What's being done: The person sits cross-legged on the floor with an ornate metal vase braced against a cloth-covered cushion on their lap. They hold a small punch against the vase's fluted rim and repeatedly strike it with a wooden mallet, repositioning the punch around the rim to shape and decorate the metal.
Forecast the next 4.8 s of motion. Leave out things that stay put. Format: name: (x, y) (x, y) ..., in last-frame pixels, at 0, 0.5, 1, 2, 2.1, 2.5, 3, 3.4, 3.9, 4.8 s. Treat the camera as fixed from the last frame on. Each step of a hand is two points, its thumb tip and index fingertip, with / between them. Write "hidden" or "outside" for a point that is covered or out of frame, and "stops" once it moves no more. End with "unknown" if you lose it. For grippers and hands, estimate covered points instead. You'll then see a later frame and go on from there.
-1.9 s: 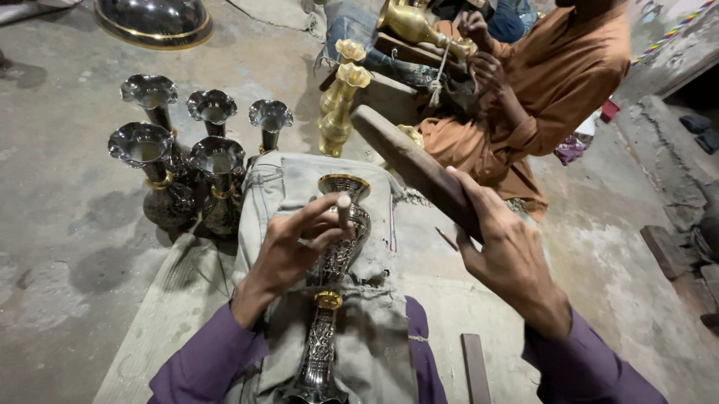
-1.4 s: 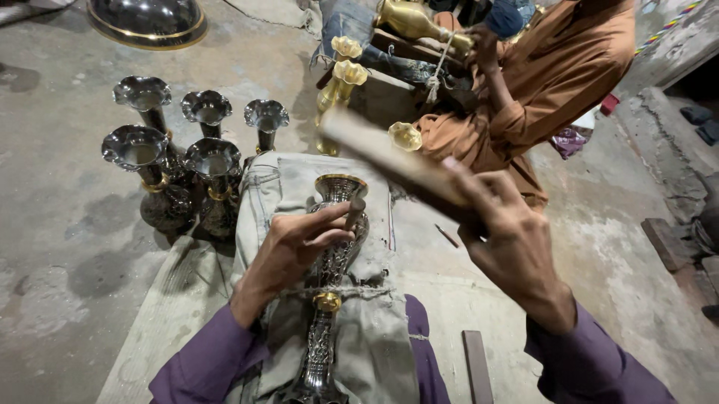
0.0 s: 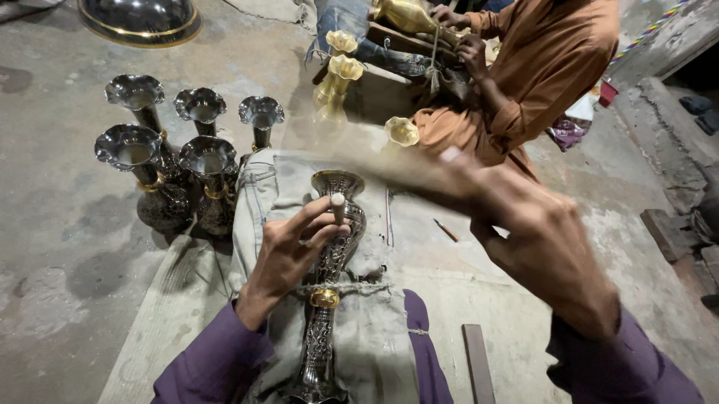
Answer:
long wooden mallet stick: (433, 182) (435, 176) (448, 183) (470, 205) (462, 188) (474, 199) (488, 192) (500, 148) (515, 154) (501, 214)
small engraving punch: (338, 210) (344, 207) (353, 201) (366, 207) (369, 202) (375, 204) (392, 200) (410, 199) (419, 204) (438, 188)
left hand: (337, 228)/(335, 196) (341, 225)/(341, 194) (350, 219)/(350, 188) (362, 221)/(363, 190) (363, 221)/(364, 189) (371, 219)/(374, 187) (384, 217)/(390, 186) (401, 218)/(408, 186) (412, 224)/(417, 192) (422, 204)/(448, 182)
right hand: (465, 212)/(448, 165) (474, 217)/(454, 165) (484, 218)/(468, 165) (503, 224)/(488, 174) (504, 222)/(495, 166) (504, 220)/(490, 169) (519, 215)/(507, 162) (528, 203)/(536, 147) (540, 209)/(547, 160) (488, 266)/(504, 237)

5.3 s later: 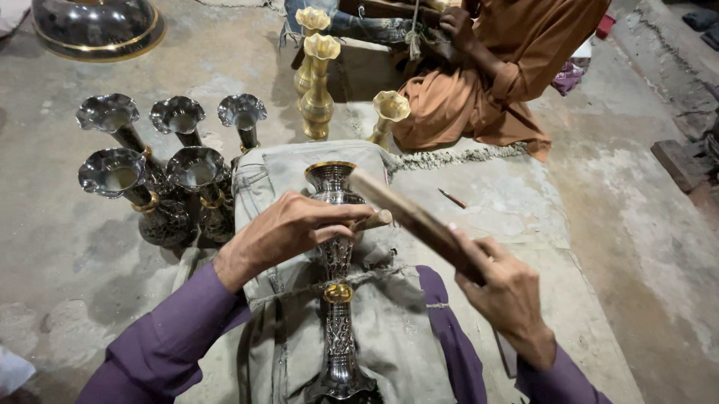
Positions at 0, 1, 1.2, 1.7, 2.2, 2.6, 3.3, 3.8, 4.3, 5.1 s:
long wooden mallet stick: (433, 232) (419, 224) (418, 225) (424, 209) (425, 202) (412, 215) (425, 224) (411, 225) (483, 224) (453, 247)
small engraving punch: (370, 222) (336, 210) (332, 208) (334, 195) (331, 187) (327, 189) (322, 191) (316, 192) (334, 214) (348, 186)
left hand: (352, 241)/(375, 207) (316, 227)/(342, 196) (316, 222)/(340, 192) (310, 214)/(346, 178) (313, 202)/(347, 170) (311, 199)/(344, 178) (300, 195)/(333, 177) (297, 207)/(328, 180) (312, 229)/(341, 197) (333, 217)/(358, 175)
right hand: (458, 272)/(457, 225) (453, 255)/(462, 208) (452, 255)/(468, 211) (457, 245)/(464, 200) (452, 240)/(462, 192) (441, 236)/(448, 204) (437, 250)/(443, 223) (430, 260)/(443, 218) (439, 263)/(453, 229) (438, 289)/(450, 252)

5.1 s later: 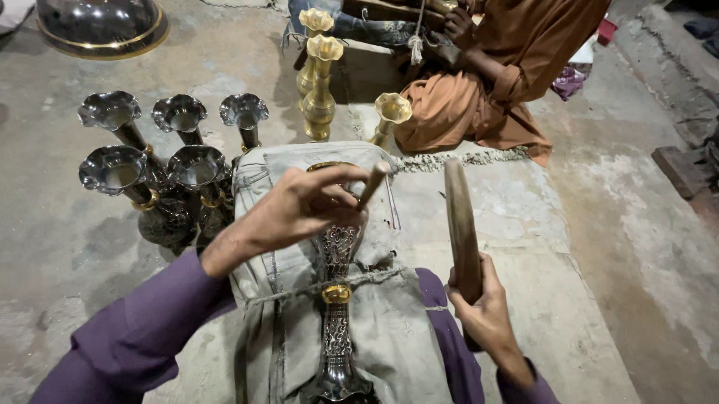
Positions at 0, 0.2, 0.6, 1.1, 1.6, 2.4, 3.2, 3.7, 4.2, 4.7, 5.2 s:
long wooden mallet stick: (464, 247) (485, 242) (515, 269) (496, 270) (483, 232) (525, 245) (543, 240) (512, 248) (485, 240) (464, 237) (462, 235)
small engraving punch: (370, 189) (392, 219) (417, 243) (420, 240) (423, 232) (430, 223) (431, 216) (428, 214) (425, 215) (419, 218) (416, 226)
left hand: (354, 217)/(379, 179) (378, 240)/(401, 210) (391, 240)/(427, 231) (389, 232)/(425, 232) (398, 237)/(427, 220) (407, 239)/(436, 213) (404, 227)/(437, 202) (394, 215)/(432, 199) (389, 212)/(428, 199) (393, 222)/(424, 206) (389, 232)/(422, 213)
right hand: (448, 286)/(461, 251) (458, 296)/(488, 261) (457, 283)/(466, 280) (464, 270)/(472, 267) (456, 270)/(468, 261) (499, 266)/(510, 250) (485, 263)/(493, 249) (478, 265)/(484, 248) (475, 271)/(482, 247) (473, 268)/(480, 248) (471, 267)/(479, 253)

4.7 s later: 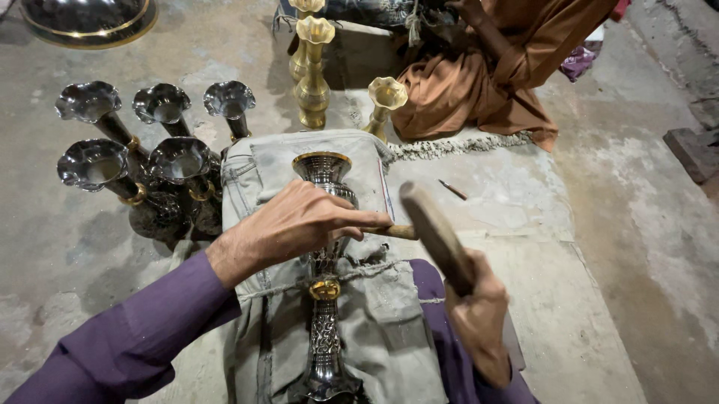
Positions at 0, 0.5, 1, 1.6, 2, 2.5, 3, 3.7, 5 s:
long wooden mallet stick: (440, 244) (438, 242) (552, 259) (439, 191) (439, 153) (461, 175) (429, 158) (425, 150) (449, 159)
small engraving punch: (385, 230) (380, 240) (289, 188) (332, 207) (326, 199) (322, 192) (319, 192) (322, 187) (329, 190)
left hand: (358, 234)/(390, 217) (352, 246)/(386, 226) (303, 210)/(288, 163) (335, 232)/(323, 189) (332, 222)/(323, 181) (335, 213)/(320, 176) (334, 216)/(316, 178) (332, 212)/(318, 175) (336, 209)/(326, 170)
right hand: (449, 276)/(456, 255) (446, 274)/(454, 261) (451, 295)/(475, 277) (451, 256)/(467, 204) (489, 204)/(484, 140) (488, 180)/(454, 136) (484, 183)/(461, 133) (492, 182)/(465, 132) (489, 171)/(447, 121)

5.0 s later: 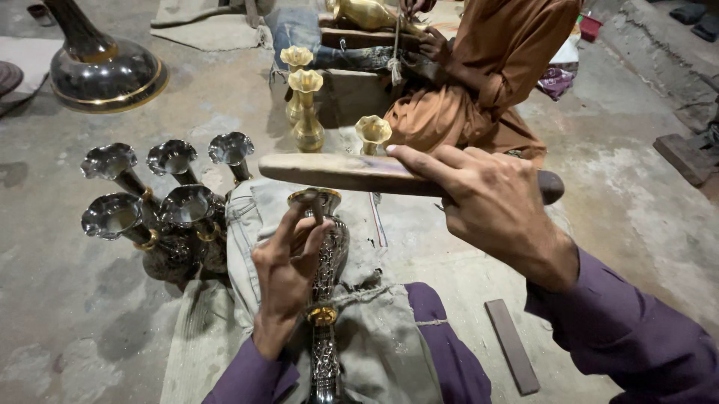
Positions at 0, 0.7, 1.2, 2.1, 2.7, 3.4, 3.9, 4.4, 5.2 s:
long wooden mallet stick: (410, 177) (400, 168) (414, 181) (443, 186) (414, 155) (427, 182) (417, 178) (420, 185) (434, 152)
small engraving punch: (317, 211) (327, 219) (327, 218) (328, 217) (334, 213) (338, 215) (337, 219) (352, 218) (355, 205)
left hand: (324, 226)/(313, 194) (333, 234)/(323, 207) (333, 233)/(321, 205) (334, 233)/(318, 204) (338, 232)/(329, 203) (340, 235)/(327, 203) (340, 232)/(331, 204) (351, 234)/(352, 207) (357, 226)/(352, 192)
right hand: (446, 185)/(403, 148) (443, 195)/(432, 151) (444, 196)/(428, 154) (460, 185)/(436, 153) (452, 186)/(433, 143) (457, 188)/(427, 155) (445, 170)/(420, 145) (451, 184)/(433, 160) (469, 188)/(466, 129)

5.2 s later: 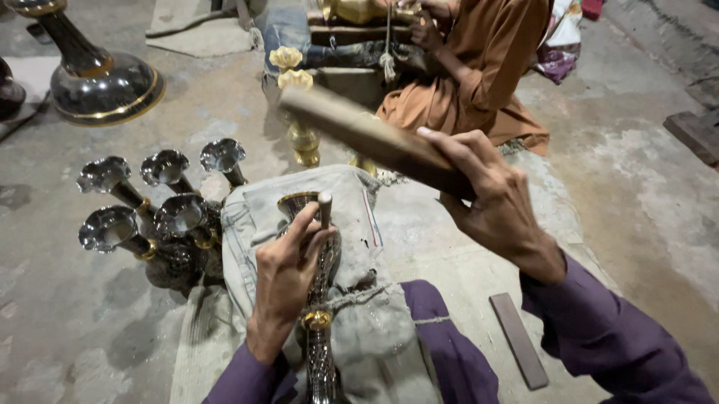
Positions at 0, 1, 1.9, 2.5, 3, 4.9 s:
long wooden mallet stick: (399, 155) (422, 182) (445, 191) (422, 158) (431, 145) outside
right hand: (440, 190)/(427, 129) (445, 183)/(420, 149) (468, 189)/(444, 156) (454, 195)/(443, 154) (454, 202)/(430, 165) outside

